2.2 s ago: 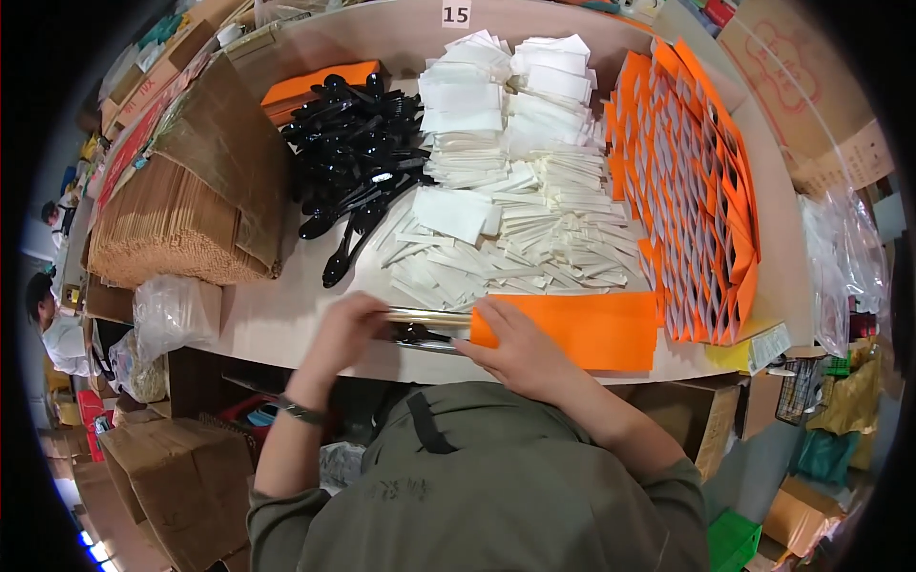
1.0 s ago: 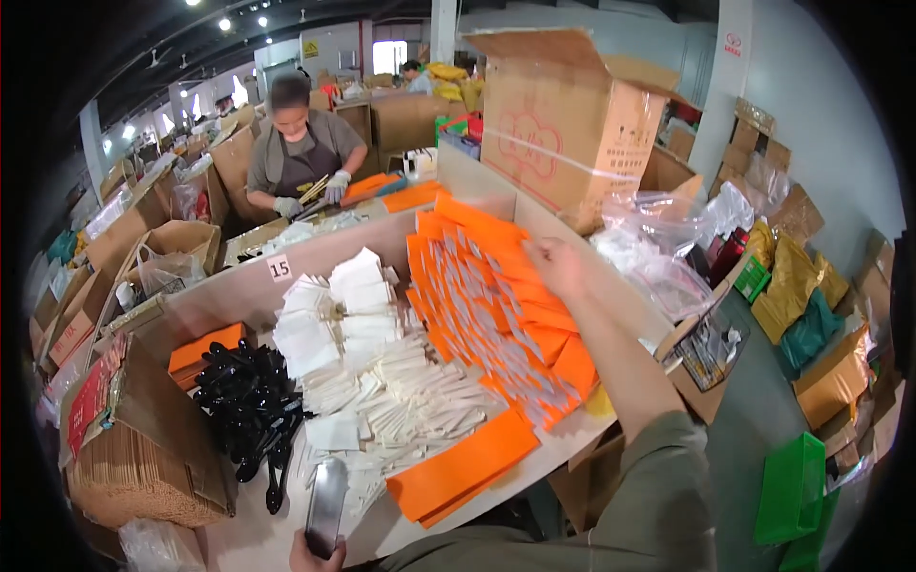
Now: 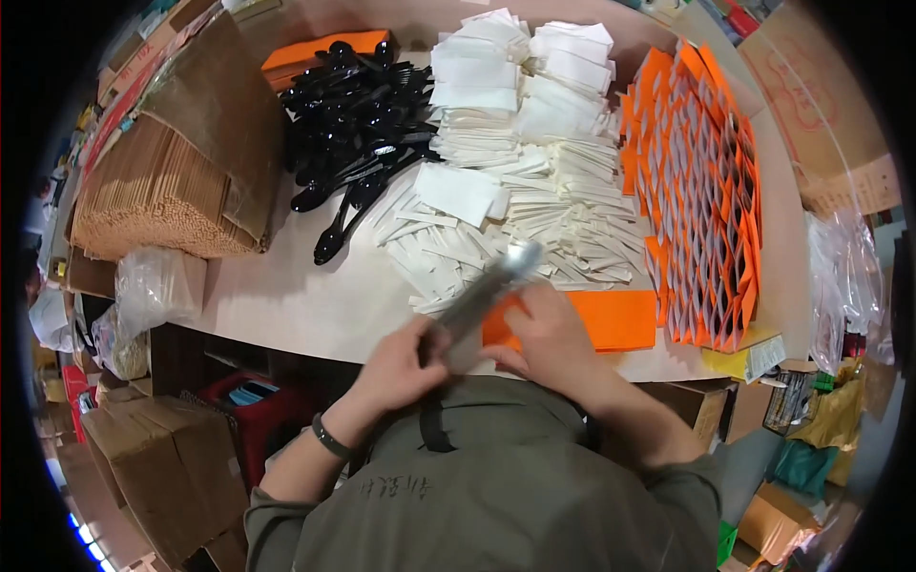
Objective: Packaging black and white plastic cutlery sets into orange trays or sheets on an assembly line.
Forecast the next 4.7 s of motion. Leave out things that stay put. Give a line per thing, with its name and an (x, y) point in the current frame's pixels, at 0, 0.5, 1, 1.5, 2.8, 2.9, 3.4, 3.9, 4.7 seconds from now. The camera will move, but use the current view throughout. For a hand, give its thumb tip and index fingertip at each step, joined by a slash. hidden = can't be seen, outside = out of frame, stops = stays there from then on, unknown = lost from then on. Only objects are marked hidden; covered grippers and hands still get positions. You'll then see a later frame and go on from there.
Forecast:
metal scoop tray: (484, 293) (421, 342) (403, 326) (403, 326) (403, 326) (403, 326) (403, 326) (413, 326) (420, 235)
orange paper sleeve: (587, 319) (555, 313) (543, 320) (543, 320) (577, 320) (576, 321) (570, 314) (547, 327) (742, 223)
black plastic spoon: (332, 237) (332, 237) (335, 231) (350, 213) (400, 320) (400, 320) (400, 320) hidden hidden
wooden chopsticks: hidden hidden hidden hidden hidden hidden (140, 189) (411, 317) hidden
white napkin and toothpick packet: hidden hidden (497, 205) (479, 190) (429, 310) (429, 310) (429, 310) hidden hidden
left hand: (442, 368)/(437, 341) (392, 370)/(398, 319) (344, 262)/(335, 250) (342, 232)/(337, 224) (175, 171)/(168, 172) (171, 171)/(164, 172) (139, 243)/(155, 238) (375, 321)/(368, 305) (382, 293)/(367, 271)
right hand: (490, 346)/(509, 320) (464, 328)/(474, 330) (502, 226)/(510, 224) (483, 208)/(490, 204) (460, 350)/(446, 328) (459, 357)/(447, 335) (475, 346)/(455, 326) (463, 354)/(446, 330) (644, 185)/(644, 180)

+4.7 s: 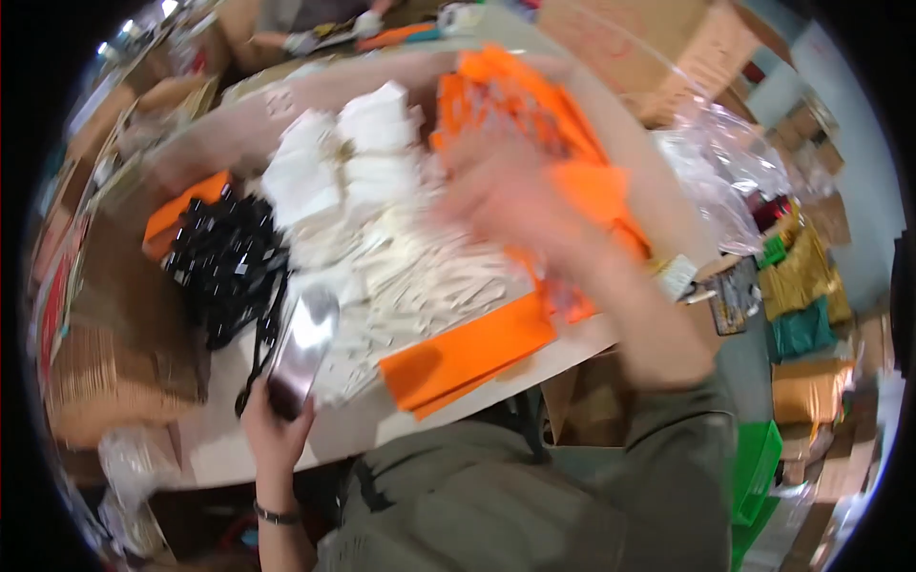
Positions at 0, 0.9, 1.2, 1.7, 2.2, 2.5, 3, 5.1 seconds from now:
metal scoop tray: (302, 347) (336, 420) (295, 430) (295, 430) (295, 430) (295, 430) (295, 430) (314, 359)
orange paper sleeve: (467, 350) (463, 355) (454, 365) (454, 365) (440, 364) (345, 402) (345, 402) (624, 168)
black plastic spoon: (242, 395) (242, 395) (261, 366) (245, 376) (304, 408) (359, 404) (338, 418) hidden
white napkin and toothpick packet: hidden hidden hidden (294, 322) (289, 434) (293, 422) (293, 422) hidden
left hand: (307, 401)/(287, 388) (362, 450)/(339, 405) (274, 377)/(260, 357) (250, 393)/(243, 379) (295, 427)/(288, 419) (334, 422)/(327, 406) (107, 369)/(104, 371) (335, 422)/(316, 409)
right hand: (456, 221)/(455, 215) (382, 397)/(393, 398) (356, 351)/(364, 340) (354, 309)/(358, 306) (349, 418)/(347, 409) (320, 330)/(308, 315) (247, 300)/(234, 287) (499, 188)/(508, 178)

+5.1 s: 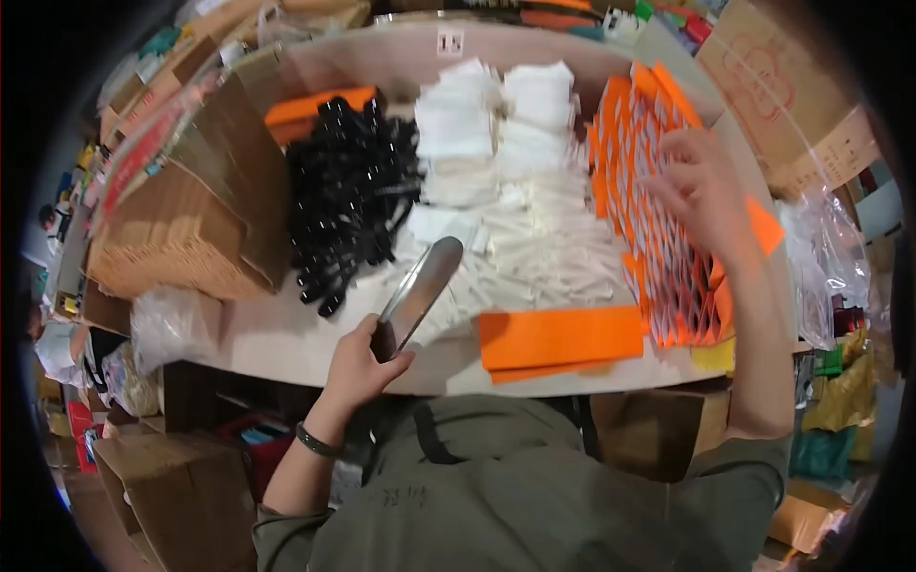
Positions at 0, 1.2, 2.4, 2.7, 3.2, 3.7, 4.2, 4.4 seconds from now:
metal scoop tray: (418, 296) (411, 361) (411, 361) (411, 361) (411, 361) (411, 361) (420, 349) (400, 329)
orange paper sleeve: (560, 336) (560, 336) (510, 329) (540, 326) (569, 355) (545, 336) (527, 353) (547, 354)
black plastic spoon: hidden hidden (380, 300) (396, 363) (396, 363) (396, 363) (420, 345) hidden
wooden chopsticks: hidden hidden hidden hidden hidden (390, 356) (415, 328) hidden
white napkin and toothpick packet: hidden (511, 230) (418, 358) (418, 358) (418, 358) (418, 358) hidden hidden
left hand: (409, 363)/(394, 345) (392, 355)/(388, 319) (359, 316)/(363, 310) (346, 316)/(344, 305) (177, 217)/(178, 205) (323, 365)/(326, 360) (408, 331)/(381, 318) (451, 343)/(443, 323)
right hand: (647, 206)/(658, 200) (517, 240)/(522, 233) (450, 353)/(449, 344) (450, 376)/(437, 362) (457, 387)/(445, 371) (475, 378)/(456, 362) (460, 385)/(462, 353) (465, 378)/(464, 350)

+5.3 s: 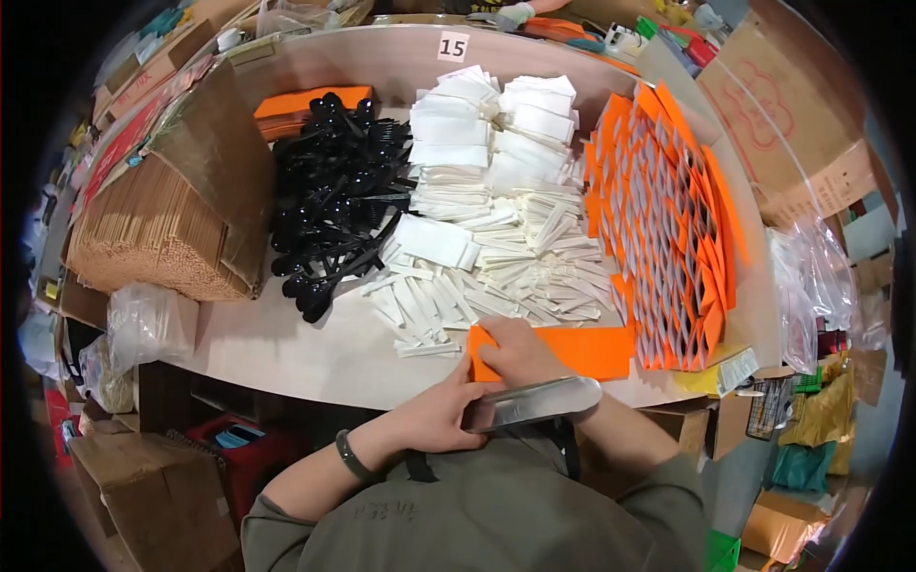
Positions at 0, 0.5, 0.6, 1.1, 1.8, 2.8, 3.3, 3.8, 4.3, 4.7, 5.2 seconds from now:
metal scoop tray: (532, 405) (411, 381) (408, 380) (388, 371) (388, 371) (388, 371) (388, 371) (398, 357) (443, 352) (483, 347) (445, 332)
orange paper sleeve: (561, 352) (535, 345) (513, 346) (476, 353) (476, 353) (553, 380) (529, 341) (514, 367) (618, 365) hidden hidden
orange paper sleeve: hidden hidden hidden hidden hidden hidden hidden hidden hidden (525, 358) (558, 349)
black plastic spoon: hidden hidden hidden (321, 302) (341, 290) (385, 369) (385, 369) (406, 364) hidden hidden hidden
wooden chopsticks: hidden hidden hidden hidden hidden hidden (211, 313) (393, 344) hidden hidden hidden
white napkin and toothpick packet: hidden hidden hidden (477, 281) (391, 373) (411, 360) (411, 360) hidden hidden hidden hidden
left hand: (477, 426)/(482, 390) (392, 406)/(391, 356) (406, 407)/(406, 356) (314, 318)/(310, 302) (325, 303)/(324, 292) (177, 211)/(173, 217) (203, 342)/(209, 338) (395, 357)/(368, 341) (384, 371)/(383, 338) (449, 412)/(453, 371) (412, 379)/(398, 346)
right hand: (484, 379)/(493, 354) (455, 364)/(464, 366) (433, 373)/(443, 371) (477, 289)/(484, 286) (414, 375)/(418, 371) (433, 395)/(416, 379) (452, 388)/(430, 371) (438, 391)/(431, 356) (424, 392)/(424, 376) (539, 352)/(539, 325) (465, 359)/(482, 356)

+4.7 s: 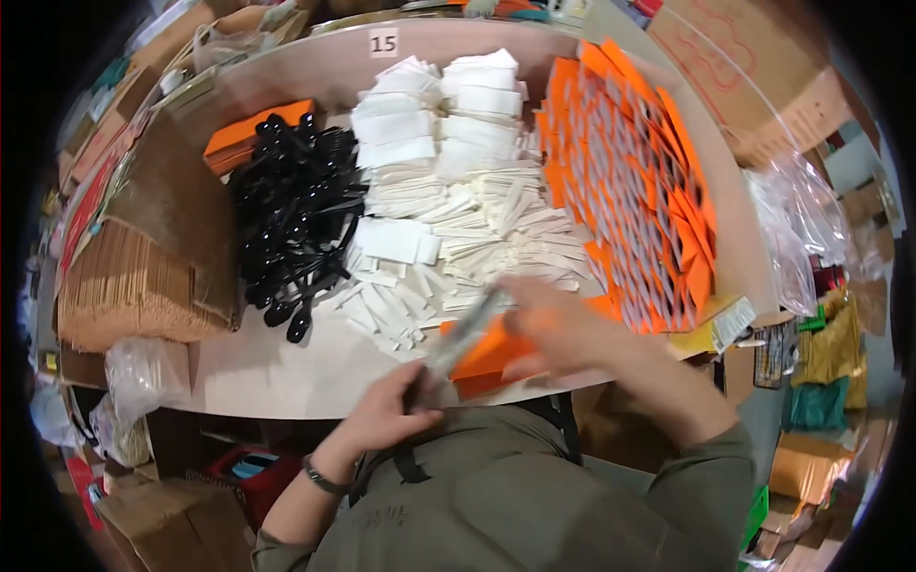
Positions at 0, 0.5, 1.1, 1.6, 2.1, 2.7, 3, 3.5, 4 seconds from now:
metal scoop tray: (458, 343) (419, 334) (364, 386) (364, 386) (364, 386) (364, 386) (364, 386) (364, 386) (377, 376)
orange paper sleeve: (501, 347) (531, 333) (459, 353) (459, 353) (459, 353) (499, 347) (504, 355) (497, 337) (481, 368)
black plastic spoon: hidden hidden hidden hidden (306, 303) (372, 377) (370, 386) (370, 386) hidden
wooden chopsticks: hidden hidden hidden hidden hidden hidden hidden (281, 338) (371, 362)
white napkin and toothpick packet: hidden hidden hidden (399, 248) (372, 387) (391, 374) (391, 374) (391, 374) hidden
left hand: (435, 414)/(431, 373) (395, 387)/(375, 357) (362, 368)/(351, 331) (307, 315)/(301, 303) (292, 303)/(288, 294) (217, 295)/(211, 292) (145, 272)/(141, 273) (245, 395)/(249, 388) (363, 371)/(344, 365)
right hand: (515, 339)/(509, 311) (443, 357)/(460, 352) (380, 290)/(386, 282) (419, 256)/(422, 253) (396, 386)/(400, 379) (421, 385)/(406, 375) (422, 399)/(402, 390) (437, 390)/(410, 380) (422, 403)/(412, 374)

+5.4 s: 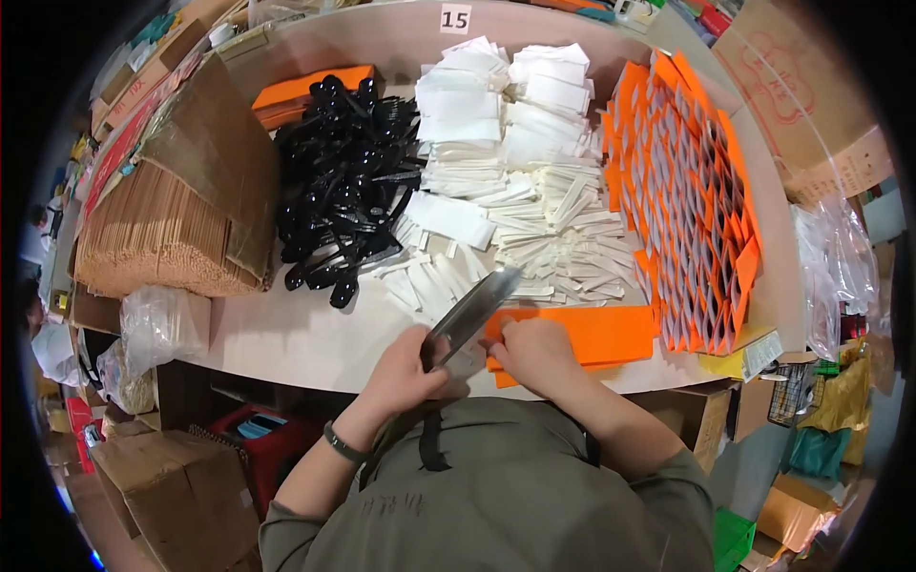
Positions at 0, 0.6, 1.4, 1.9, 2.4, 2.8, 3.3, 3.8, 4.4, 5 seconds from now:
metal scoop tray: (469, 316) (429, 337) (360, 359) (360, 359) (360, 359) (360, 359) (360, 359) (360, 359) (404, 342) (481, 295)
orange paper sleeve: (580, 333) (571, 336) (507, 349) (507, 349) (520, 339) (542, 350) (530, 356) (545, 338) (530, 352) (799, 272)
black plastic spoon: hidden hidden (309, 270) (351, 254) (367, 361) (380, 363) (393, 329) (400, 354) (416, 344) hidden
wooden chopsticks: hidden hidden hidden hidden hidden hidden hidden (377, 301) (410, 323) hidden
white napkin and toothpick packet: hidden hidden (453, 219) (381, 356) (391, 353) (399, 350) (399, 350) (399, 350) hidden hidden
left hand: (442, 376)/(437, 351) (401, 386)/(392, 328) (354, 274)/(350, 259) (347, 264)/(344, 258) (430, 362)/(430, 354) (166, 207)/(161, 200) (142, 209)/(137, 217) (328, 341)/(335, 333) (400, 330)/(380, 314) (375, 320)/(365, 296)
right hand: (490, 341)/(511, 348) (473, 341)/(484, 347) (485, 240)/(489, 238) (428, 353)/(432, 348) (468, 332)/(465, 318) (450, 374)/(434, 359) (456, 371)/(444, 354) (479, 381)/(457, 360) (464, 377)/(462, 349) (558, 266)/(563, 254)

